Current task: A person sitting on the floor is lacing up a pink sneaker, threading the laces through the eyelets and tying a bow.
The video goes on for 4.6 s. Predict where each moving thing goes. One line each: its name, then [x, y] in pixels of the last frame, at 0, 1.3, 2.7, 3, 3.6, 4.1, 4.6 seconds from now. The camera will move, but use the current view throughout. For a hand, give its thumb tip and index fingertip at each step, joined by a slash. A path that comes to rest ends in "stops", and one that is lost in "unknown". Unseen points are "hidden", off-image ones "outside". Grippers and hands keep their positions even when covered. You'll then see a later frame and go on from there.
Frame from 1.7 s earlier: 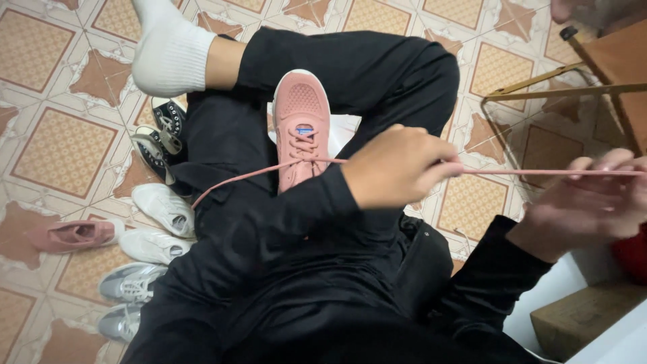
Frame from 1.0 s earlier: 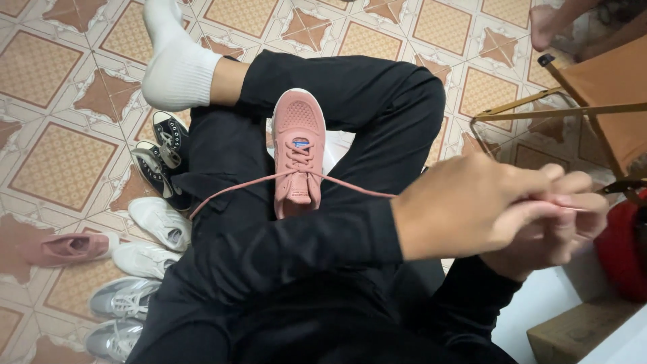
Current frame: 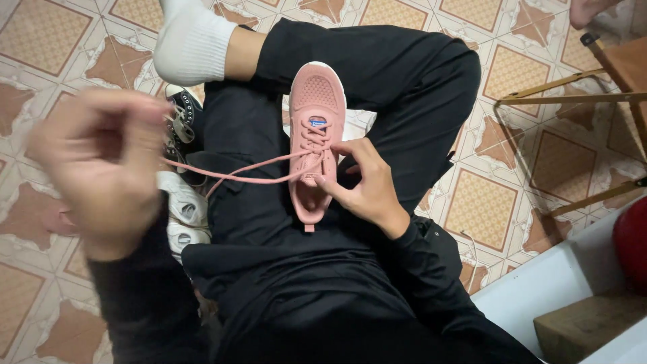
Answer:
pink shoelace: [303, 162] [331, 152] [338, 158] stops
left hand: [164, 104]/[161, 116] [332, 165]/[325, 169] [326, 167]/[320, 172] [321, 168]/[315, 174] stops
right hand: [321, 179]/[331, 148] [342, 169]/[336, 155] [378, 141]/[375, 144] [369, 147]/[363, 147] [347, 152]/[343, 154] [411, 123]/[407, 128] [416, 125]/[403, 124]

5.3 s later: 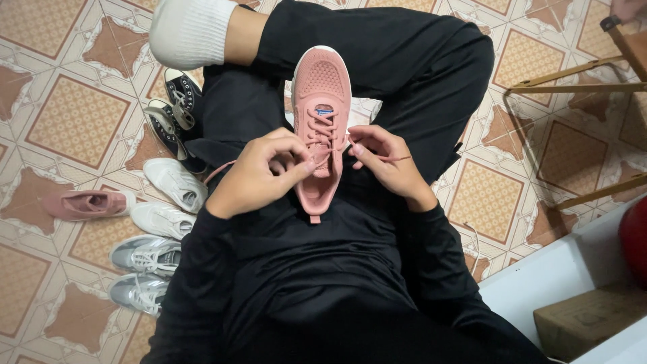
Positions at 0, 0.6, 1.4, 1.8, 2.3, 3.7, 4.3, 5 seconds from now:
pink shoelace: [326, 149] [323, 149] [325, 148] [323, 150] [324, 149] [335, 149] stops
left hand: [308, 165]/[310, 164] [303, 145]/[307, 155] [313, 139]/[313, 138] [303, 156]/[304, 156] [317, 174]/[306, 170] [322, 150]/[317, 154] [331, 148]/[326, 151] [326, 150]/[324, 149]
right hand: [355, 146]/[348, 132] [354, 147]/[346, 135] [349, 146]/[344, 145] [347, 147]/[342, 145] [344, 151]/[342, 147] [397, 122]/[390, 126] [431, 118]/[419, 124] [422, 151]/[370, 145]

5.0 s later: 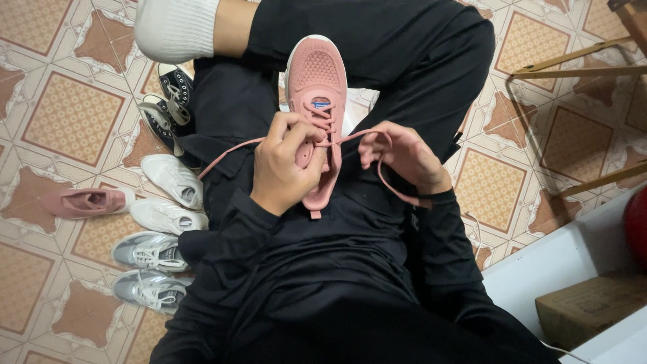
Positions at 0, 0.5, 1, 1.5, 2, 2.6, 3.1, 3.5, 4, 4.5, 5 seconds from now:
right hand: [421, 143]/[369, 137] [372, 132]/[364, 138] [411, 119]/[400, 129] [414, 114]/[403, 123] [340, 146]/[345, 139] [340, 140]/[343, 146] [337, 142]/[341, 151] [336, 145]/[341, 153] [348, 142]/[350, 155] [359, 145]/[362, 159] [384, 147]/[385, 166]

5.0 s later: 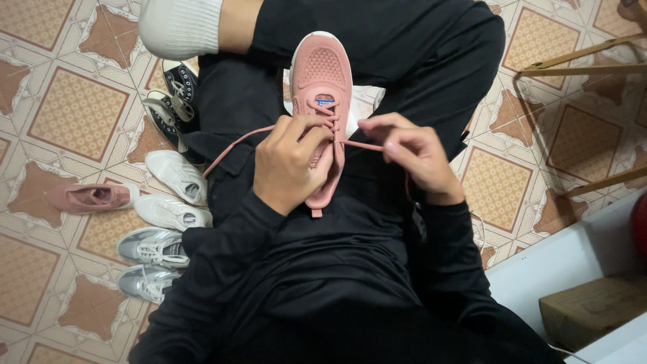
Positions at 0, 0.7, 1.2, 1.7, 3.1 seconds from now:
pink sneaker: [322, 112] [318, 114] [320, 113] [317, 122] [299, 146]
pink shoelace: [342, 142] [344, 143] [344, 143] [347, 151] [336, 170]
left hand: [330, 142]/[329, 139] [324, 146]/[329, 136] [323, 146]/[330, 139] [319, 158]/[324, 148] [293, 180]/[277, 163]
right hand: [387, 144]/[388, 163] [596, 132]/[563, 142] [588, 114]/[567, 114] [567, 127]/[554, 114] [458, 128]/[441, 137]

